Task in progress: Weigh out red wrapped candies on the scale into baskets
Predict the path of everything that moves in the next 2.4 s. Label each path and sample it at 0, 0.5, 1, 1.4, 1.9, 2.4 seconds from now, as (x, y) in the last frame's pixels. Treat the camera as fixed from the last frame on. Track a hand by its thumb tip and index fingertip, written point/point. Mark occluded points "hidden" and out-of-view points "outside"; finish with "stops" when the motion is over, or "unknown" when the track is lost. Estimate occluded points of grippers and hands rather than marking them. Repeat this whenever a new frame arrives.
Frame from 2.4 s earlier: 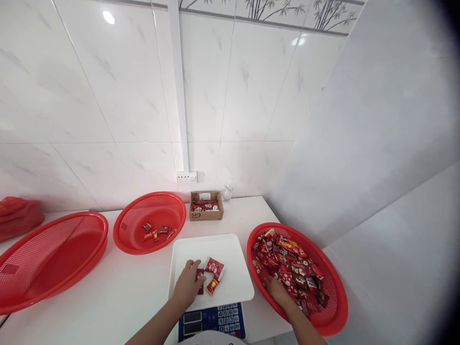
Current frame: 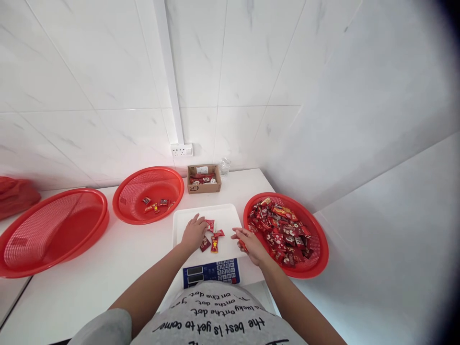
pair of small red candies: (240, 243) (240, 246) (224, 240) (224, 238) (224, 239) (215, 235)
left hand: (205, 228)/(208, 228) (205, 227)/(209, 224) (226, 253)/(222, 245) (212, 234)/(210, 231) (209, 242)/(208, 227) (211, 247)/(207, 228)
right hand: (235, 231)/(232, 230) (235, 236)/(232, 234) (221, 245)/(219, 250) (223, 241)/(220, 245) (226, 240)/(226, 225) (219, 243)/(219, 229)

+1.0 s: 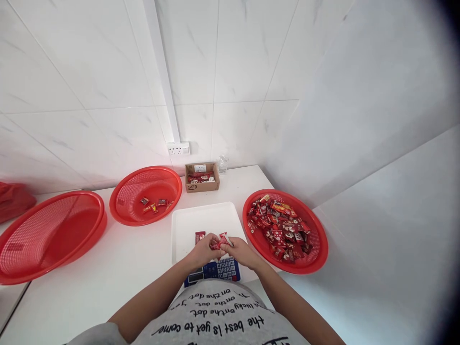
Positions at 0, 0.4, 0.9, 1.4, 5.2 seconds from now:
red plastic basket: (146, 196) (146, 196) (146, 196) (146, 196) (111, 259)
bunch of red and yellow wrapped candies: (214, 241) (209, 236) (209, 234) (208, 233) (201, 232)
pair of small red candies: (224, 239) (224, 237) (223, 238) (215, 234) (213, 225)
left hand: (225, 252)/(221, 244) (211, 233)/(210, 230) (209, 241)/(207, 226) (211, 246)/(206, 227) (160, 242)/(150, 233)
right hand: (221, 244)/(218, 249) (222, 240)/(220, 244) (225, 239)/(226, 224) (219, 242)/(218, 228) (257, 237)/(253, 237)

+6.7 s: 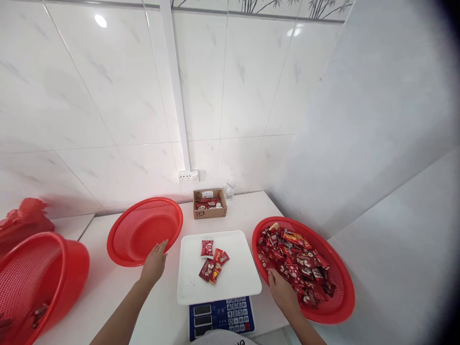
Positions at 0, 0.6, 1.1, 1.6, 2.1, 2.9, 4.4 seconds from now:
bunch of red and yellow wrapped candies: (209, 263) (212, 260) (211, 253) (188, 245) (159, 228) (156, 224) (156, 224)
left hand: (165, 252)/(168, 241) (214, 270)/(210, 248) (218, 259)/(216, 251) (191, 231)/(188, 234) (167, 221)/(157, 219) (215, 254)/(212, 257) (214, 271)/(214, 261)
right hand: (270, 272)/(266, 272) (270, 273)/(265, 273) (271, 272)/(266, 274) (271, 272)/(267, 273) (271, 273)/(266, 272) (270, 271)/(265, 271) (282, 286)/(279, 269)

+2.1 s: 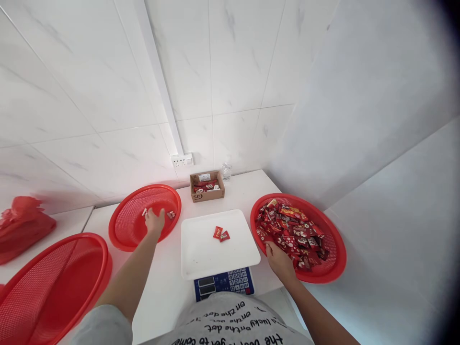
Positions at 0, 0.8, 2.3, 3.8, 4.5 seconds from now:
left hand: (163, 208)/(153, 207) (214, 234)/(212, 237) (214, 249)/(213, 241) (238, 255)/(235, 250) (234, 253)/(235, 247)
right hand: (268, 246)/(264, 245) (268, 245)/(263, 244) (279, 256)/(276, 242) (268, 247)/(259, 240) (274, 233)/(268, 222)

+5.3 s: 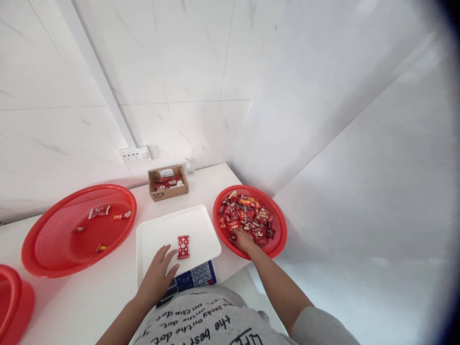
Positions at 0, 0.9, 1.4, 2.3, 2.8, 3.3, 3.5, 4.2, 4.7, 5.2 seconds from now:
bunch of red wrapped candies: (183, 246) (189, 241) (183, 244) (183, 243) (176, 239) (178, 247) (180, 247) (176, 239) (177, 238) (180, 238)
left hand: (175, 263)/(177, 251) (195, 270)/(199, 246) (187, 265)/(191, 246) (187, 265)/(190, 246) (170, 254)/(169, 235) (167, 262)/(165, 242) (172, 260)/(169, 241) (191, 243)/(186, 229) (179, 249)/(183, 231) (190, 238)/(183, 221)
right hand: (232, 241)/(230, 234) (232, 231)/(232, 219) (226, 230)/(228, 217) (228, 230)/(228, 228) (209, 219)/(211, 217) (192, 234)/(190, 230) (190, 246)/(185, 239) (223, 232)/(222, 227) stops

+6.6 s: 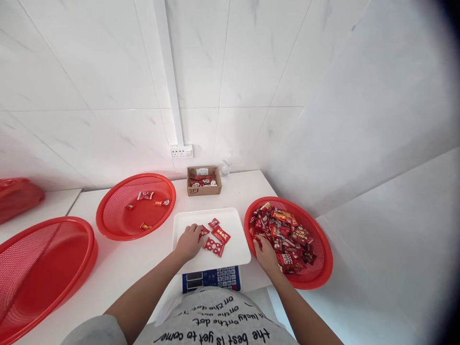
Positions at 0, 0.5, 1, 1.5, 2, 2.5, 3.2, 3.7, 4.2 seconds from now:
bunch of red wrapped candies: (214, 237) (215, 238) (218, 236) (217, 234) (205, 222) (169, 229) (100, 235) (45, 251) (93, 255)
left hand: (201, 237)/(204, 231) (218, 256)/(218, 228) (224, 245)/(222, 230) (219, 239)/(218, 232) (209, 224)/(204, 222) (171, 215)/(170, 221) (105, 218)/(104, 221) (67, 242)/(40, 256) (154, 228)/(150, 223)

